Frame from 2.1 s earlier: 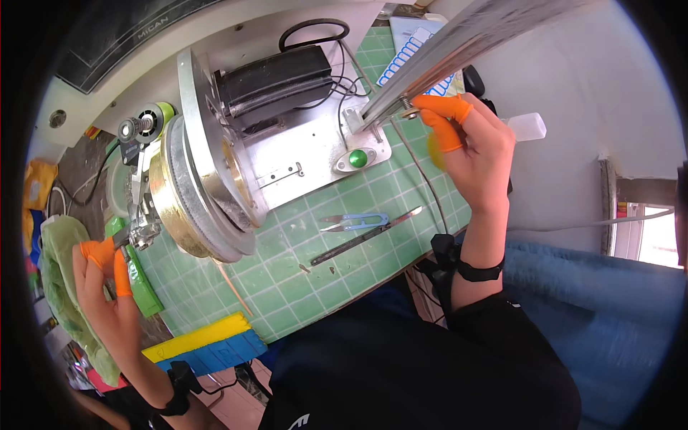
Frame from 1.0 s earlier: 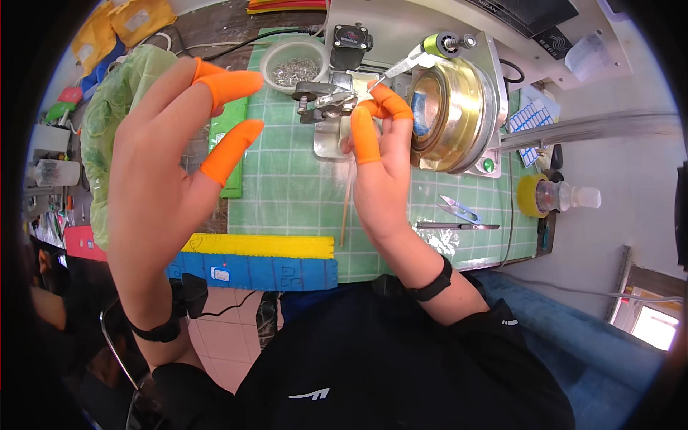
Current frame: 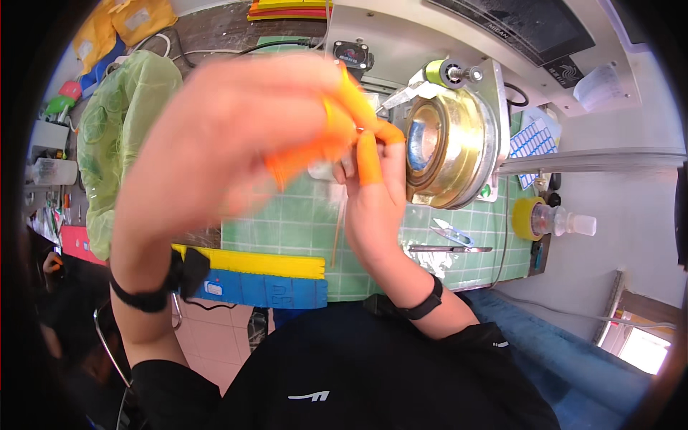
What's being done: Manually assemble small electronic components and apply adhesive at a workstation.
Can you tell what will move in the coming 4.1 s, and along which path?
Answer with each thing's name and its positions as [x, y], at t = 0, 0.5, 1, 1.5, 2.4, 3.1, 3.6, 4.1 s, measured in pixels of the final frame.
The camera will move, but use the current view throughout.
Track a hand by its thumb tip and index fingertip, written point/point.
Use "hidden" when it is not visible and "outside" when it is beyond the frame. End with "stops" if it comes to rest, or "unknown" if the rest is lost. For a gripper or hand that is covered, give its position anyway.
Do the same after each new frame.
thin wooden stick: [337, 231] [337, 231] [337, 231] [337, 231] [343, 195] [367, 190] [402, 205] [359, 219]
left hand: [322, 143]/[330, 125] [316, 179]/[326, 150] [322, 103]/[323, 89] [360, 105]/[360, 92] [327, 275]/[335, 259] [337, 272]/[337, 266] [338, 260]/[339, 254] [337, 260]/[335, 254]
right hand: [370, 135]/[363, 121] [362, 113]/[360, 104] [352, 151]/[351, 135] [357, 137]/[365, 118] [347, 232]/[338, 214] [369, 214]/[364, 179] [412, 269]/[404, 232] [356, 246]/[359, 197]

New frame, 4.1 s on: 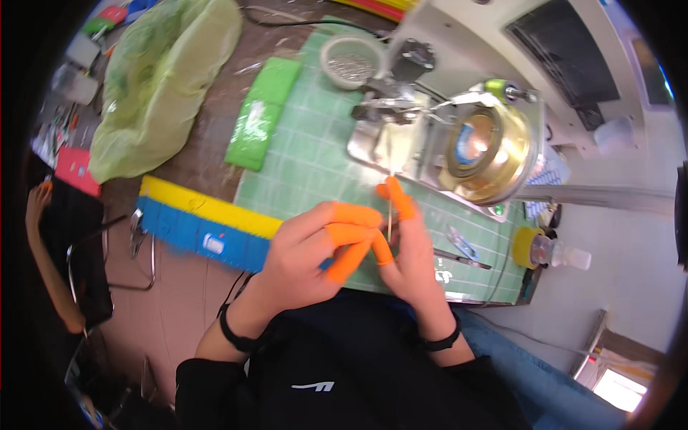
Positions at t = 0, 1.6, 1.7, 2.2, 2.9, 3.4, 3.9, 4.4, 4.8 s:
left hand: [365, 237]/[368, 228] [382, 73]/[379, 64] [391, 82]/[389, 74] [387, 83]/[384, 80] stops
right hand: [377, 232]/[394, 183] [402, 242]/[368, 242] [395, 235]/[364, 235] [391, 238]/[364, 239] [362, 223]/[341, 224] [330, 196]/[307, 199] [333, 193]/[309, 197] [339, 199]/[314, 203] [350, 207]/[324, 211]

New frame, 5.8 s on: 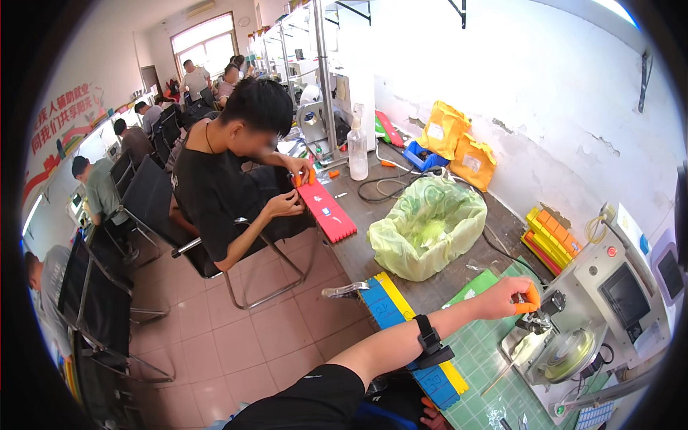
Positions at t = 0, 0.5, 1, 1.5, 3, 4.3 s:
right hand: [457, 395]/[434, 389] [462, 403]/[439, 398] [455, 414]/[434, 408] [437, 428]/[420, 423] [405, 424]/[397, 422] [412, 429]/[408, 429]

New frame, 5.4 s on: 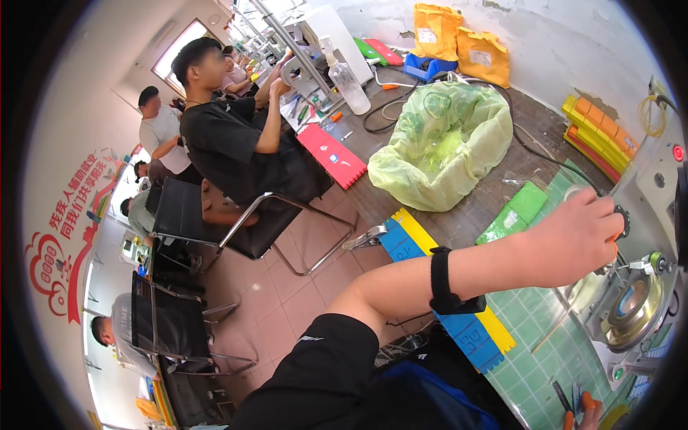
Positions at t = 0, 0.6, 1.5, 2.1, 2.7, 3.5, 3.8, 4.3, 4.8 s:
blue thread snips: [577, 398] [586, 371] [597, 312] [598, 308] [582, 356] [574, 395] [588, 392] hidden hidden
left hand: [595, 260]/[595, 257] [617, 268]/[613, 263] [614, 264]/[620, 257] [621, 272]/[624, 267] [616, 260]/[613, 254] [534, 244]/[532, 213] [520, 188]/[519, 180] [489, 389]/[504, 379] [487, 418]/[516, 406]
right hand: [572, 411]/[588, 395] [575, 404]/[582, 398] [611, 315]/[581, 321] [612, 300]/[593, 310] [592, 354]/[565, 364] [581, 391]/[560, 394] [586, 387]/[586, 382] [538, 391]/[556, 359] [538, 368]/[557, 333]

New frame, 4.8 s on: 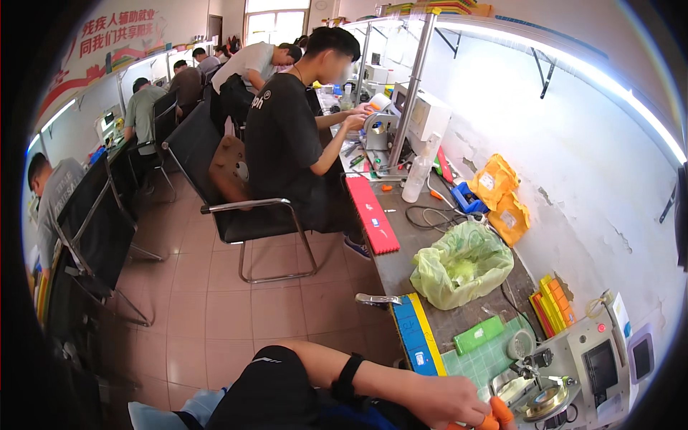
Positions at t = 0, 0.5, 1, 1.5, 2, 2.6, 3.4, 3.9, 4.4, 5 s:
left hand: outside [492, 419]/[500, 411] [514, 373]/[526, 364] [513, 377]/[523, 370] [521, 379]/[524, 372] [535, 383]/[534, 374] [531, 396]/[530, 392] [518, 366]/[524, 365] [518, 386]/[525, 384] [522, 386]/[530, 383]
right hand: [485, 420]/[501, 401] [497, 417]/[517, 392] [522, 392]/[528, 384] [525, 383]/[530, 379] [532, 381]/[531, 380] [534, 382]/[535, 377] outside/[506, 426] unknown

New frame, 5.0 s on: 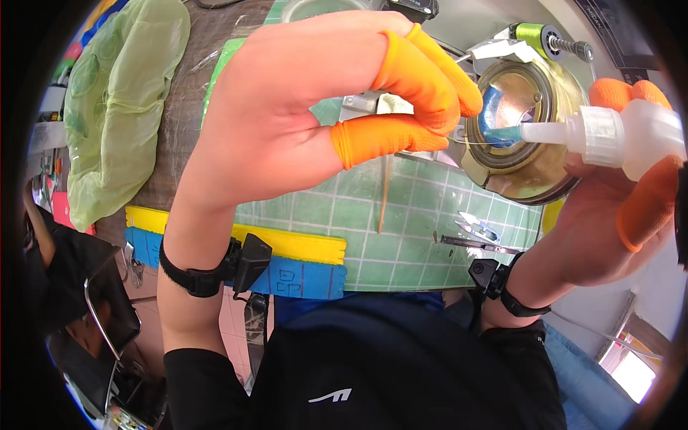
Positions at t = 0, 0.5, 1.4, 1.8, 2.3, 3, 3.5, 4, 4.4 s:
white glue bottle with teal nozzle: [615, 137] [606, 137] [632, 232] [641, 275] [608, 236] [608, 236] [608, 236] hidden hidden
metal scalpel: [480, 245] [480, 245] [480, 245] [480, 245] [480, 245] [479, 264] [636, 300] [631, 269] [665, 239]
thin pale thread: [464, 142] [462, 146] [478, 149] hidden hidden [467, 150] [465, 149] [465, 152] [471, 152]
left hand: [413, 135]/[428, 119] [416, 135]/[430, 122] [410, 130]/[425, 114] [312, 94]/[306, 91] [316, 88]/[324, 70] [423, 142]/[432, 129] [416, 142]/[428, 132] [422, 148]/[424, 134] [424, 147]/[430, 132]

